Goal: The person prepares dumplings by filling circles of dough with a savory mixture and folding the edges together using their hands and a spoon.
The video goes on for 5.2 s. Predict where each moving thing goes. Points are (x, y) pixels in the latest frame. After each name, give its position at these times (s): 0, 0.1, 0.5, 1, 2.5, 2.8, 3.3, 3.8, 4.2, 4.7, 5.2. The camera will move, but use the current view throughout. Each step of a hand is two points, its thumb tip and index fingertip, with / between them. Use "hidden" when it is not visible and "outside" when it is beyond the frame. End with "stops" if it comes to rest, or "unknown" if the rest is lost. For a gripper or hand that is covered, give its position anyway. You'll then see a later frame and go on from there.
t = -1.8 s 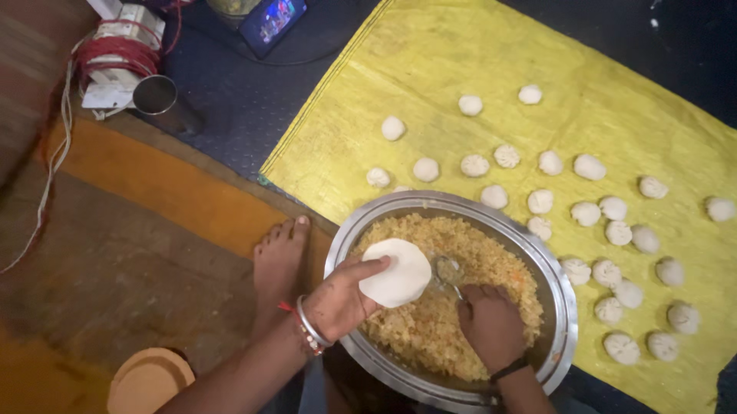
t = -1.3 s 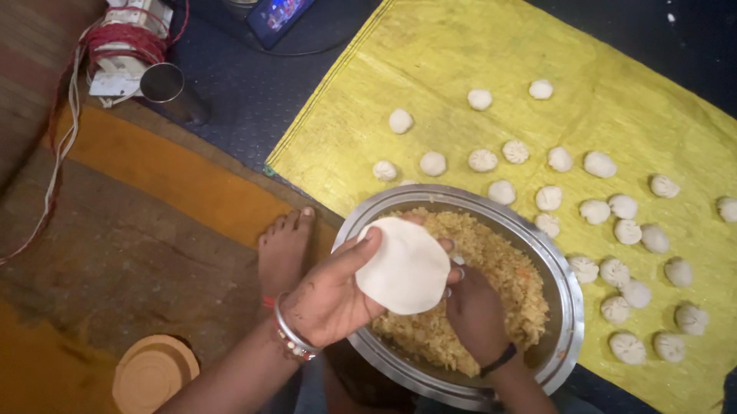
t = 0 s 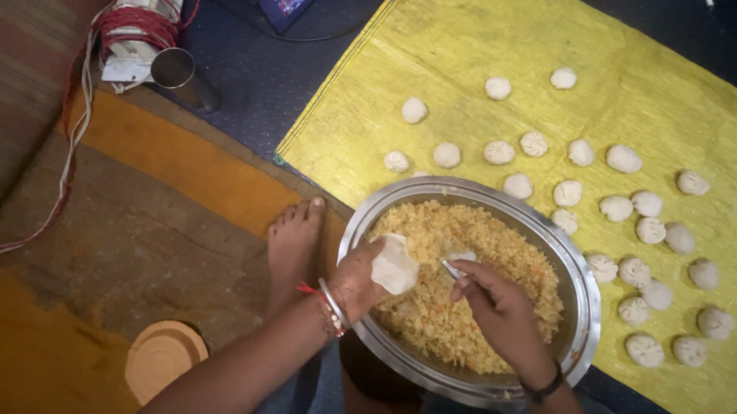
dough wrapper / dumpling: (395, 263) (403, 263) (406, 247) (397, 246) (435, 303) (434, 295) (434, 301) (441, 298) (440, 295) stops
metal spoon: (449, 269) (445, 267) (421, 263) (455, 260) (481, 282) stops
left hand: (380, 238)/(398, 241) (388, 238)/(407, 240) (386, 231)/(404, 227) (378, 225)/(402, 223) (450, 301)/(452, 293) (443, 286)/(451, 277) (440, 295)/(447, 284) (441, 300)/(448, 291) (442, 301)/(446, 285) (442, 301)/(448, 283) (449, 299)/(453, 282)
right hand: (462, 285)/(452, 262) (456, 282)/(446, 259) (440, 298)/(427, 271) (458, 286)/(459, 259) (461, 307)/(468, 285) (466, 306)/(467, 297) (460, 307)/(461, 297) (453, 309)/(459, 297) (456, 312)/(464, 301) (453, 310)/(465, 300) (449, 311)/(460, 302)

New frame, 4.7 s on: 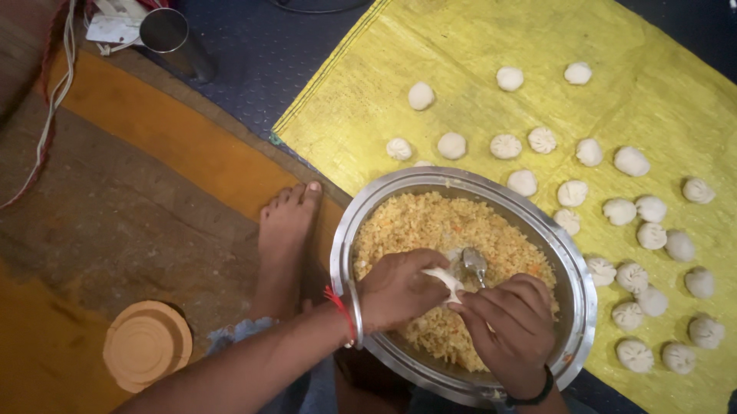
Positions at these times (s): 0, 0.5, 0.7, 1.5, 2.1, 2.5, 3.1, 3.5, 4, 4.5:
left hand: (438, 294)/(445, 275) (446, 292)/(450, 275) (443, 287)/(458, 266) (445, 274)/(458, 270) (435, 275)/(444, 272) (448, 281)/(455, 269) (457, 263)/(461, 276) (454, 265)/(459, 271) (453, 266)/(470, 266) (460, 294)/(466, 256)
right hand: (450, 303)/(463, 295) (446, 305)/(458, 296) (444, 304)/(459, 290) (448, 297)/(460, 281) (455, 295)/(449, 285) (460, 288)/(464, 283) (463, 292)/(469, 287) (461, 295)/(469, 285) (465, 287)/(466, 282) (468, 285)/(467, 276)

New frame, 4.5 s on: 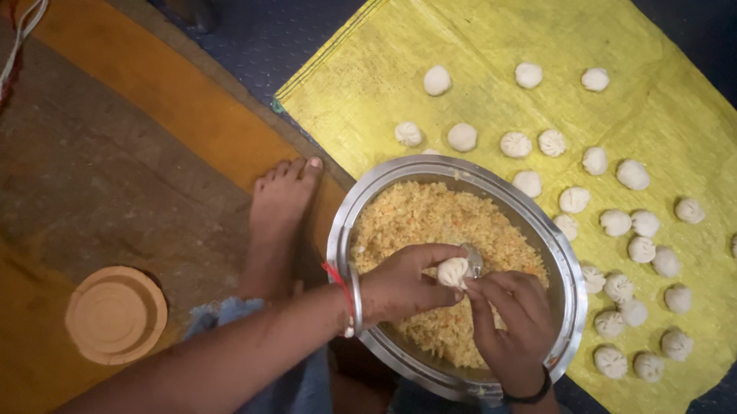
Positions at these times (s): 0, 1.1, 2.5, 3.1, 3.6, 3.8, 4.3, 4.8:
dough wrapper / dumpling: (454, 274) (461, 289) (469, 310) (468, 307) (458, 298) (452, 297) (439, 287) (425, 294)
left hand: (462, 295)/(469, 257) (463, 313)/(490, 278) (467, 325)/(486, 294) (460, 307)/(488, 287) (457, 302)/(479, 287) (455, 295)/(472, 286) (441, 282)/(460, 276) (436, 258)/(458, 254)
right hand: (472, 287)/(473, 279) (500, 300)/(555, 240) (467, 320)/(508, 245) (515, 317)/(537, 243) (510, 307)/(543, 248) (511, 299)/(544, 246) (521, 278)/(502, 246) (476, 261)/(434, 257)

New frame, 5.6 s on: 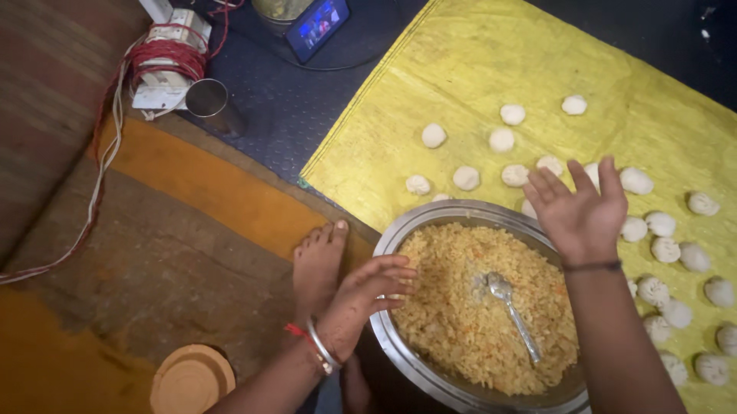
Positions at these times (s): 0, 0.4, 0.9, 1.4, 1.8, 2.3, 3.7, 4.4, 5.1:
dough wrapper / dumpling: (501, 140) (527, 112) stops
flat dough wrapper: outside outside outside outside outside outside outside outside (690, 357)
left hand: (393, 279)/(406, 263) (388, 286)/(403, 274) (382, 311)/(394, 303) (380, 309)/(390, 297) (391, 314)/(402, 303) (385, 310)/(397, 293) (370, 310)/(382, 301) (379, 301)/(395, 306) (395, 315)/(410, 303)
right hand: (608, 160)/(567, 162) (703, 363)/(673, 344) outside outside outside outside outside outside outside

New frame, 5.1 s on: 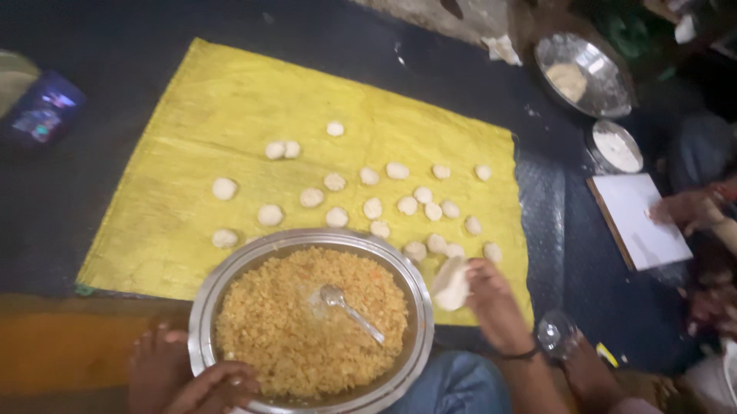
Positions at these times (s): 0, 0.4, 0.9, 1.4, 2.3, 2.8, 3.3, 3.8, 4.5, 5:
flat dough wrapper: (451, 284) (307, 348) (274, 373) (279, 373) (292, 380) (293, 364) (252, 353) (245, 369) (259, 369) (250, 391)
left hand: (235, 386)/(248, 365) (296, 359)/(285, 317) (271, 391)/(278, 364) (271, 398)/(276, 356) (268, 390)/(270, 345) (265, 383)/(267, 380) (227, 341)/(261, 345) (240, 342)/(261, 358) (238, 351)/(264, 353) (265, 381)/(272, 378)
right hand: (472, 276)/(468, 269) (338, 342)/(330, 337) (292, 354)/(291, 336) (297, 351)/(288, 319) (300, 362)/(282, 323) (317, 336)/(306, 301) outside/(226, 396) outside/(231, 402) outside outside

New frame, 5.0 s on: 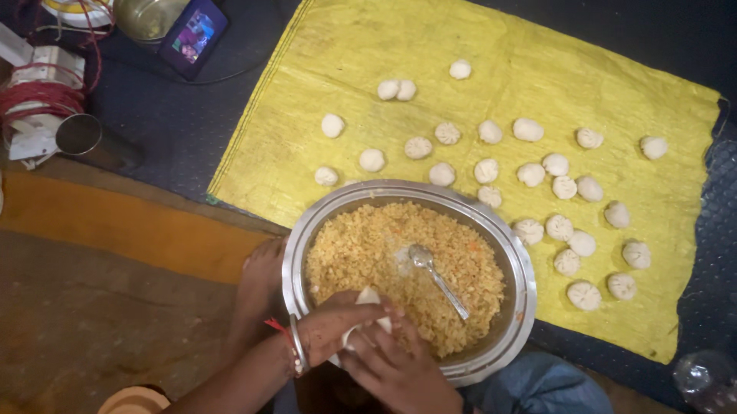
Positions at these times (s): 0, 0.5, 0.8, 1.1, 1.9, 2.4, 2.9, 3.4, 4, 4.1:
flat dough wrapper: (368, 313) (385, 296) (402, 311) (413, 344) (386, 337) (393, 318) (401, 313) (405, 312) (365, 287) (363, 288)
left hand: (383, 310)/(389, 309) (371, 289)/(374, 296) (382, 304)/(385, 310) (392, 335)/(409, 308) (380, 362)/(396, 334) (400, 315)/(401, 303) (401, 300)/(397, 290) (388, 287)/(394, 277) (365, 267)/(382, 280) (355, 266)/(373, 278)
right hand: (365, 376)/(349, 351) (418, 314)/(409, 290) (414, 315)/(412, 286) (424, 354)/(405, 308) (409, 358)/(389, 347) (412, 330)/(405, 304) (438, 290)/(428, 289) (428, 283)/(416, 283) (377, 362)/(351, 330) (370, 359)/(342, 333)

